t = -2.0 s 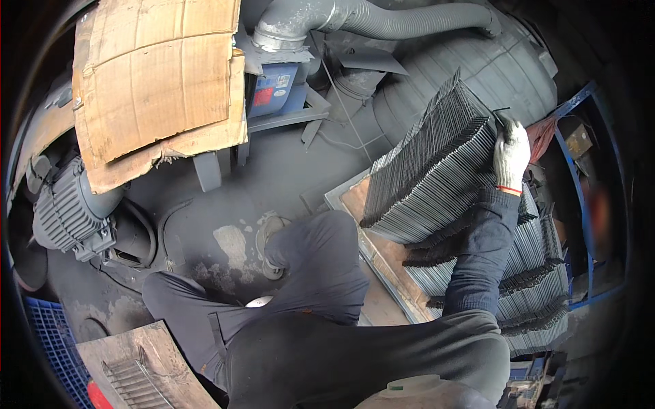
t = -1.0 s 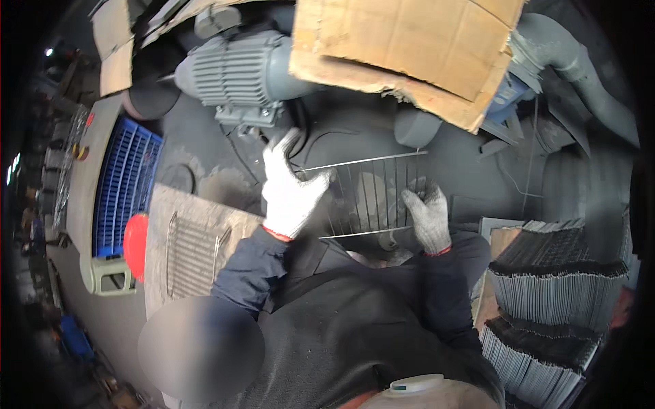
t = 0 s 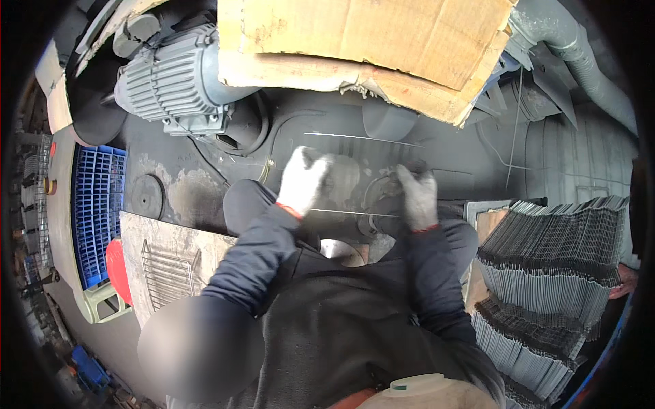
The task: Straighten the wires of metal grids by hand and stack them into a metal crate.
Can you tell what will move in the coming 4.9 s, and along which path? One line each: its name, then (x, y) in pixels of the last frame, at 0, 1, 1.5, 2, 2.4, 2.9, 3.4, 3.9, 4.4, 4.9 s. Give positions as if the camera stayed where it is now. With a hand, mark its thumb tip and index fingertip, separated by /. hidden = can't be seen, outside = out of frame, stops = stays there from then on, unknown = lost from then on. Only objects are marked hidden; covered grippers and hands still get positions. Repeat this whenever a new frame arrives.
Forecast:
metal wire grid: (362, 176) (343, 179) (342, 180) (414, 210) (438, 178) (381, 208) (351, 178) (355, 179) stops
left hand: (330, 159)/(322, 161) (316, 157)/(311, 160) (316, 158)/(312, 164) (385, 182)/(383, 171) (355, 203)/(308, 163) (352, 182)/(344, 172) (322, 161)/(317, 163) (331, 161)/(321, 165) stops
right hand: (401, 169)/(402, 162) (391, 165)/(390, 176) (391, 167)/(389, 162) (475, 208)/(489, 195) (449, 213)/(459, 196) (442, 207)/(455, 187) (396, 159)/(398, 155) (403, 164)/(404, 158) (398, 164)/(400, 155) (403, 161)/(403, 159)

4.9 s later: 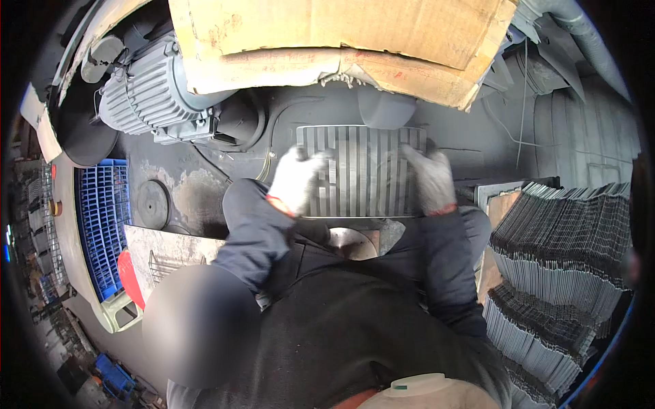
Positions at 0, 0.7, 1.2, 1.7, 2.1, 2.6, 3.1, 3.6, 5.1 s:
metal wire grid: (361, 172) (323, 175) (383, 215) (380, 197) (405, 169) (399, 176) (397, 175) (322, 186) (390, 165)
left hand: (327, 158)/(322, 158) (286, 156)/(284, 157) (353, 209)/(332, 180) (326, 192)/(320, 194) (377, 151)/(364, 150) (369, 152)/(360, 145) (368, 150)/(358, 147) (285, 173)/(282, 161) (361, 154)/(343, 139)
right hand: (408, 148)/(408, 145) (371, 152)/(371, 156) (407, 214)/(415, 183) (449, 208)/(460, 187) (443, 163)/(442, 160) (439, 165)/(434, 165) (436, 167)/(433, 168) (372, 171)/(370, 168) (430, 158)/(432, 151)

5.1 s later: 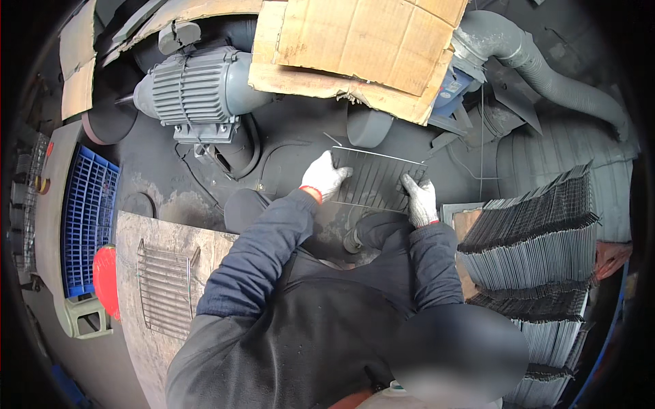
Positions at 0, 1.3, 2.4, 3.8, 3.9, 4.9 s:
metal wire grid: (372, 182) hidden (600, 213) (590, 203) (595, 207) hidden
left hand: (351, 171)/(336, 161) (339, 191)/(334, 194) (339, 206)/(330, 201) (330, 209)/(323, 204) (331, 209)/(323, 205) (290, 202)/(287, 200)

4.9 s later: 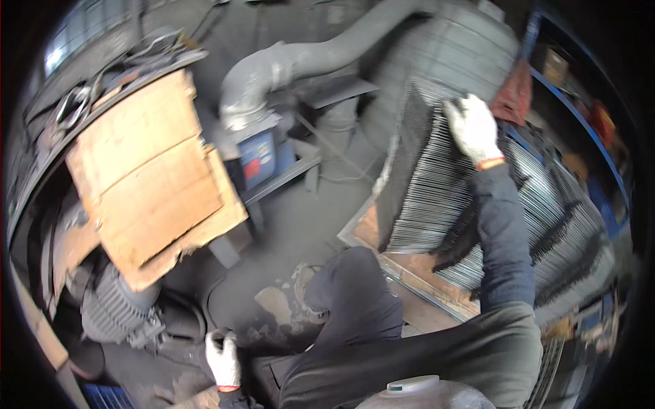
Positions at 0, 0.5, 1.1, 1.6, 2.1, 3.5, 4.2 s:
metal wire grid: hidden outside outside outside (250, 312) (280, 289) (311, 272)
left hand: (228, 336)/(226, 336) outside outside outside (206, 324)/(184, 314) (238, 291)/(234, 291) (260, 274)/(260, 278)

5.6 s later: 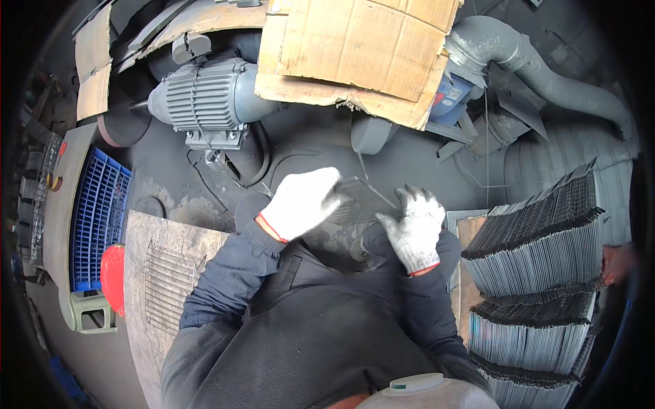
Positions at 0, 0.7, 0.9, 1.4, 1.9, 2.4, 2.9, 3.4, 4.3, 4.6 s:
metal wire grid: (363, 199) (382, 173) (367, 182) (383, 192) (379, 191) (377, 194) (369, 194) (314, 195) (364, 184) (347, 191)
left hand: (344, 199)/(333, 187) (334, 188)/(317, 165) (322, 178)/(320, 177) (361, 176)/(349, 176) (353, 175)/(346, 177) (351, 177)/(345, 177) (347, 174)/(340, 176) (290, 180)/(287, 175) (338, 180)/(328, 175) (318, 179)/(314, 178)
right hand: (381, 215)/(397, 190) (400, 199)/(402, 189) (400, 209)/(406, 194) (414, 183)/(415, 182) (407, 179)/(408, 177) (404, 182)/(403, 183) (400, 192)/(399, 192) (346, 185)/(349, 185) (390, 177)/(394, 172) (385, 185)/(383, 181)

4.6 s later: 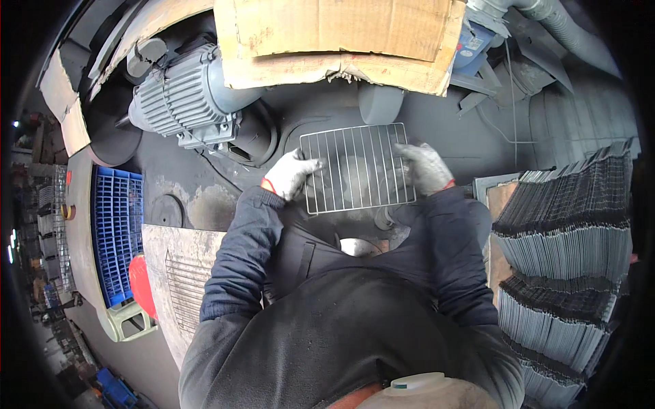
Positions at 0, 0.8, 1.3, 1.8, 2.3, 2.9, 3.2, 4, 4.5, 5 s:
metal wire grid: (357, 169) (305, 167) (336, 202) hidden (635, 199) hidden hidden hidden hidden hidden
metal wire grid: (188, 288) (188, 288) (188, 288) (188, 288) (188, 288) (177, 283) (341, 189) (354, 171) (345, 172) (344, 173)
left hand: (322, 159)/(319, 158) (256, 157)/(260, 159) (277, 187)/(288, 182) (166, 264)/(179, 283) (166, 279)/(162, 279) (128, 266)/(125, 254) (292, 184)/(288, 158) (322, 153)/(318, 153) (312, 154)/(310, 157) (314, 156)/(310, 157)
right hand: (400, 157)/(398, 151) (353, 145)/(343, 152) (417, 174)/(388, 169) unknown

